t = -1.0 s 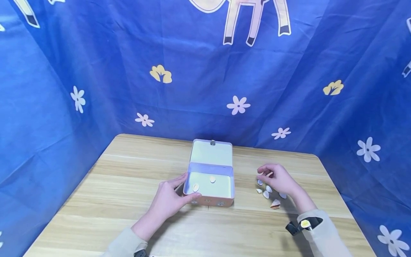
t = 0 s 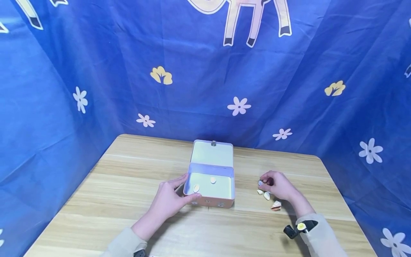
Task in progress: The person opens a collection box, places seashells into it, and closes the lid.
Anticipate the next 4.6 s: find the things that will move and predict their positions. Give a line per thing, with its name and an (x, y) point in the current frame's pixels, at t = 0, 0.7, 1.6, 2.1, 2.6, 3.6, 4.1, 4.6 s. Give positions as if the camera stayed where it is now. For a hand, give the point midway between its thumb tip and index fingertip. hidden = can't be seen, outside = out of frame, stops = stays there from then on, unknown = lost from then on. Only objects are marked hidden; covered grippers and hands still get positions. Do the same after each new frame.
small blue-gray seashell: (261, 183) (260, 182) (256, 172) (248, 168) (236, 167) (215, 173) (208, 177) (202, 185)
right hand: (250, 185) (249, 184) (244, 173) (235, 169) (223, 168) (202, 174) (195, 180) (196, 179)

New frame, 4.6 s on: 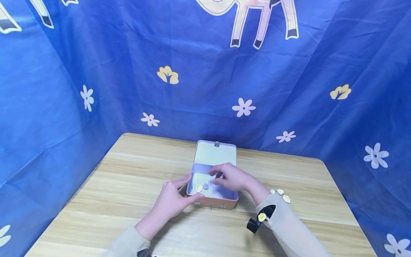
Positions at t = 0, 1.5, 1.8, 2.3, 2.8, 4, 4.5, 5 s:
white oval seashell: (280, 191) (280, 191) (280, 191) (281, 191) (282, 190) (276, 179) (265, 175) (251, 172)
right hand: (200, 179) (259, 180) (266, 184) (268, 191) (268, 191) (263, 181) (251, 177) (236, 173)

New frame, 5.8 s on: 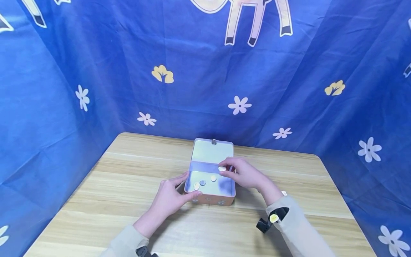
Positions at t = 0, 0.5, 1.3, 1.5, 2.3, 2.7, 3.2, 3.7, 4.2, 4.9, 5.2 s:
white oval seashell: (222, 168) (213, 173) (209, 182) stops
white seashell with dark red stripe: (276, 203) (276, 203) (276, 203) (276, 203) (276, 203) (276, 203) (276, 203) (277, 202) (276, 203) (271, 185) (265, 178)
right hand: (208, 172) (199, 175) (196, 181) (198, 178) (225, 171) (242, 176) (259, 187) (264, 201) (263, 205) (259, 188) (253, 180)

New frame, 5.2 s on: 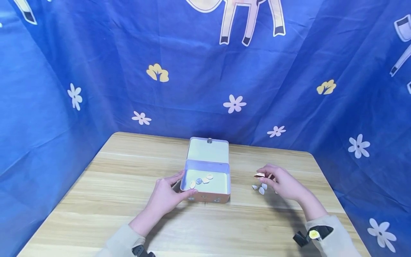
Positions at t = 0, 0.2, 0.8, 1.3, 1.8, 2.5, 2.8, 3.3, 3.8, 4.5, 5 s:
white seashell with dark red stripe: (259, 175) (253, 172) (234, 166) (222, 165) (213, 170) (205, 179) (212, 187) stops
right hand: (248, 178) (242, 174) (223, 168) (210, 169) (201, 174) (193, 183) (194, 182) (209, 173) (234, 172) (255, 183) (253, 187)

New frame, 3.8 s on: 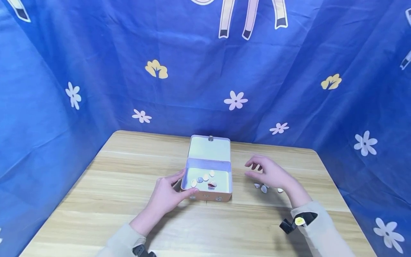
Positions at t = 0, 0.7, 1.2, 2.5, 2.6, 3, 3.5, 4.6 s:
white oval seashell: (266, 184) (266, 184) (267, 184) (263, 170) (261, 168) (250, 163) (235, 160) (207, 167)
right hand: (235, 171) (256, 182) (255, 186) (250, 172) (248, 170) (236, 165) (221, 163) (193, 169)

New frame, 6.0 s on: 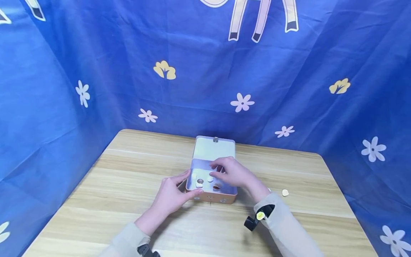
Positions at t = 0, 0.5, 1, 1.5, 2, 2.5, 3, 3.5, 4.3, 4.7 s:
round white seashell: (285, 193) (285, 193) (285, 193) (285, 193) (286, 191) (287, 191) (287, 187) (280, 177) (257, 166) (244, 165)
right hand: (199, 171) (225, 169) (250, 172) (267, 182) (272, 191) (273, 192) (274, 189) (266, 178) (243, 167) (229, 166)

